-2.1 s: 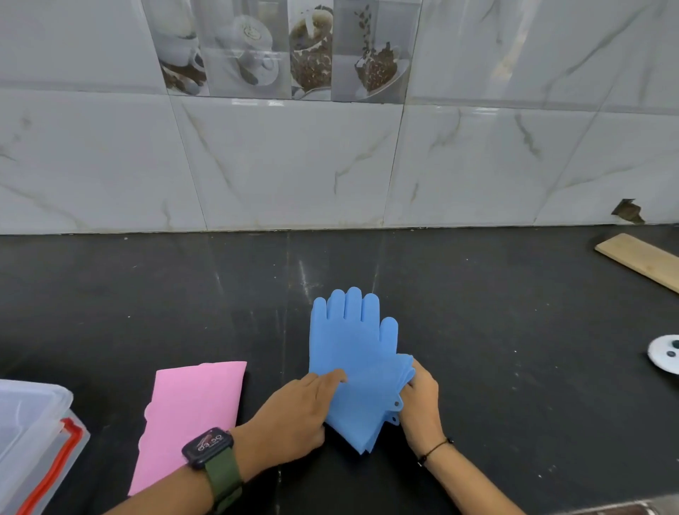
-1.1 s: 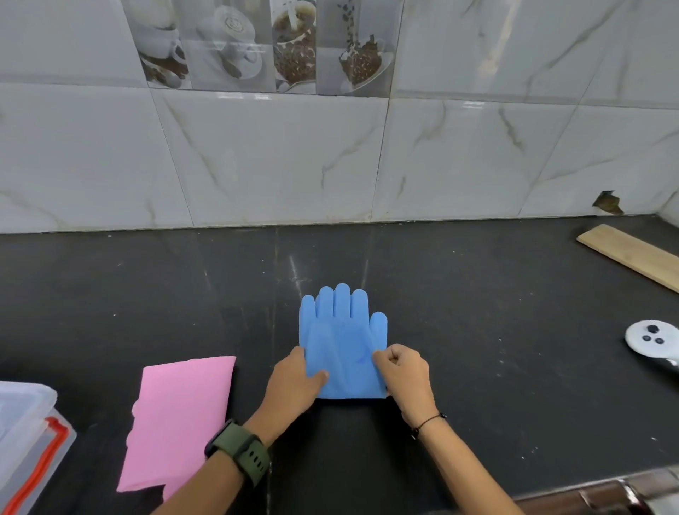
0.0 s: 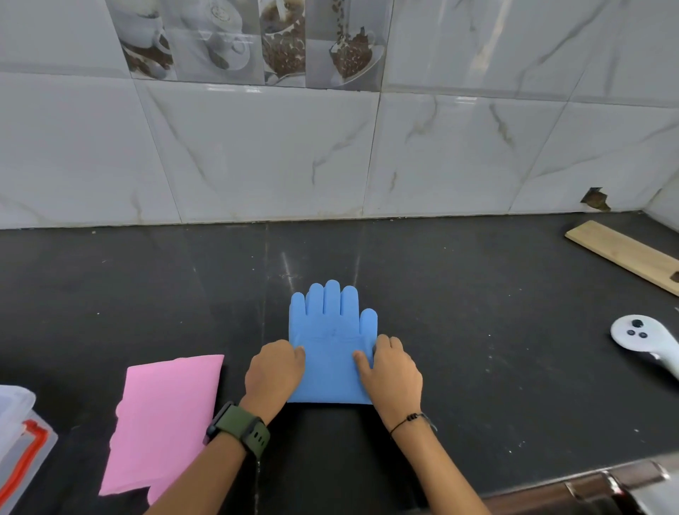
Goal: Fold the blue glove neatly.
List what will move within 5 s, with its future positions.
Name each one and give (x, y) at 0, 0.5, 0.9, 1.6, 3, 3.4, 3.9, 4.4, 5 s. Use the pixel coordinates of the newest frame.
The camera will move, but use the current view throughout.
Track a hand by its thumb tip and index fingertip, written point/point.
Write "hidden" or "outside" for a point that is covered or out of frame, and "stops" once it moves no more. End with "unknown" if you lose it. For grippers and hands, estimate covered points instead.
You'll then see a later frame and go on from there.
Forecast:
blue rubber glove: (332, 350) (333, 349) (333, 345) (338, 331) (340, 325) (330, 322) (267, 345) (265, 384) (275, 387)
left hand: (295, 344)/(287, 364) (287, 364)/(301, 356) (291, 363)/(316, 344) (295, 310)/(305, 335) (331, 307)/(329, 284) (324, 297)/(308, 316) (233, 314)/(232, 340) (228, 356)/(230, 370) (237, 362)/(243, 383)
right hand: (358, 345)/(375, 353) (372, 362)/(370, 357) (379, 386)/(360, 361) (368, 333)/(366, 316) (376, 343)/(386, 325) (332, 330)/(332, 327) (269, 344)/(262, 330) (268, 374)/(253, 372) (293, 341)/(321, 341)

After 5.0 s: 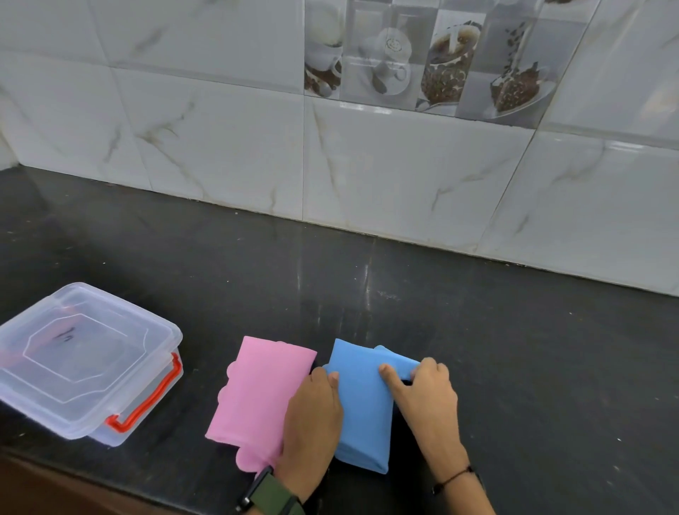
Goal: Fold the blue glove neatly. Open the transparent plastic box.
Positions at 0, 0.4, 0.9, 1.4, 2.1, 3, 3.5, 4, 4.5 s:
blue rubber glove: (364, 404) (363, 406) (364, 410) (369, 421) (360, 418) stops
transparent plastic box with red handles: (95, 379) (95, 379) (95, 379) (95, 379) (95, 379) (96, 381) (263, 293) (464, 377) (485, 410)
transparent plastic lid: (81, 353) (81, 353) (81, 353) (81, 353) (81, 353) (95, 346) (266, 262) (475, 347) (496, 386)
left hand: (329, 365)/(330, 386) (330, 366)/(328, 374) (332, 369)/(325, 362) (349, 374)/(341, 393) (341, 352)/(340, 317) outside (197, 236)/(179, 246) (406, 318)/(393, 324) (426, 352)/(415, 356)
right hand: (384, 362)/(411, 372) (365, 349)/(377, 357) (379, 351)/(388, 370) (378, 350)/(377, 330) (351, 321)/(351, 306) (152, 347)/(160, 337) (339, 265)/(335, 276) (548, 355)/(543, 357) (567, 387)/(565, 387)

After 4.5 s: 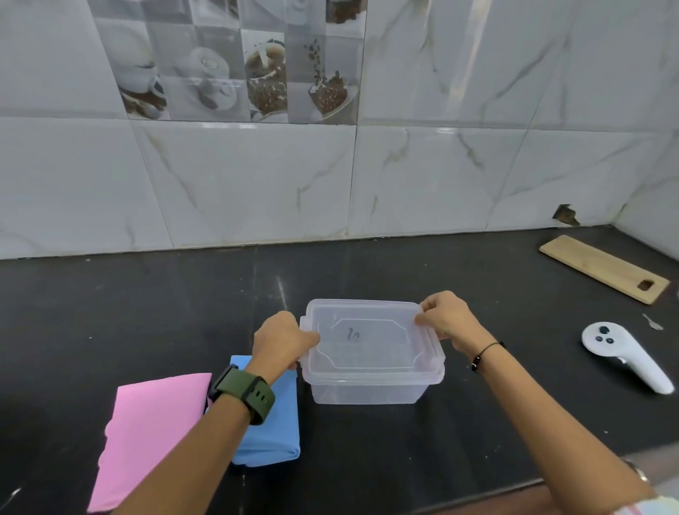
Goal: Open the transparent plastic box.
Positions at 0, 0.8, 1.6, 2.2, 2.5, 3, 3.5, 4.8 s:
left hand: (310, 333)/(299, 340) (303, 337)/(295, 343) (303, 365)/(304, 356) (307, 366)/(304, 355) (303, 366)/(304, 355) (307, 356)/(303, 354) (304, 363)/(307, 355) (316, 314)/(316, 323)
right hand: (419, 321)/(418, 321) (310, 391)/(284, 323) (314, 382)/(293, 333) (302, 377)/(297, 341) (297, 375)/(295, 340) (302, 369)/(298, 336) (289, 370)/(294, 342) (438, 309)/(446, 327)

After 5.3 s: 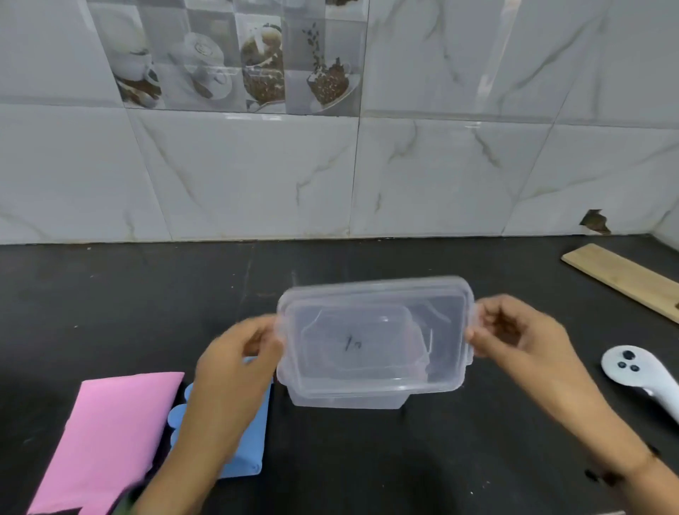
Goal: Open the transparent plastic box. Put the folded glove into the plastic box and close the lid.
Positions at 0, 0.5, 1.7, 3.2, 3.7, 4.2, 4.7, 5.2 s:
blue rubber glove: (250, 430) (250, 430) (250, 430) (218, 351) (352, 330) (350, 352) (351, 358) (306, 374)
transparent plastic lid: (376, 336) (357, 475) (352, 471) stops
left hand: (277, 341)/(292, 324) (263, 487)/(275, 464) (223, 372)/(234, 358) (192, 327)/(217, 325) (337, 316)/(332, 313) (321, 350)/(323, 338) (340, 351)/(342, 350) (125, 326)/(117, 331)
right hand: (464, 331)/(465, 325) (454, 481)/(457, 492) (266, 435)/(259, 423) (251, 364)/(245, 348) (372, 330)/(375, 330) (374, 347)/(371, 343) (378, 331)/(374, 329) (148, 323)/(173, 317)

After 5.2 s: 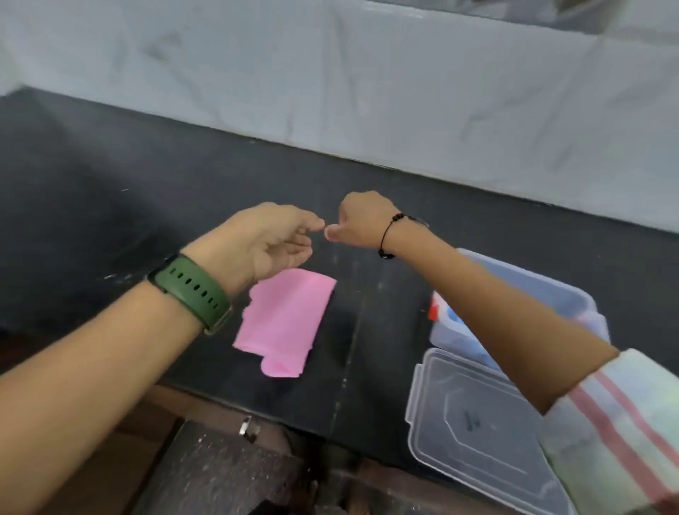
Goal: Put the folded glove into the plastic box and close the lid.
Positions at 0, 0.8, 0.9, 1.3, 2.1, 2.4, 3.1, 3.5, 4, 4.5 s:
pink rubber glove: (286, 319) (283, 314) (285, 315) (318, 279) (527, 307) (522, 316) (530, 318) stops
transparent plastic lid: (490, 430) (490, 430) (490, 430) (490, 430) (490, 430) (490, 430) (490, 430) (495, 436) (503, 442) (551, 293)
left hand: (323, 228)/(319, 231) (281, 327)/(272, 330) (283, 323)/(271, 326) (305, 293)/(294, 287) (499, 293)/(485, 279) (477, 278)/(484, 269) (486, 295)/(508, 285) (410, 391)/(413, 398) (427, 387)/(411, 403) (463, 241)/(477, 250)
right hand: (328, 230)/(353, 231) (274, 294)/(294, 288) (276, 298)/(292, 290) (327, 265)/(325, 263) (538, 305)/(561, 323) (541, 303)/(556, 296) (576, 330)/(575, 292) (607, 513)/(577, 481) (603, 489)/(592, 469) (664, 333)/(635, 341)

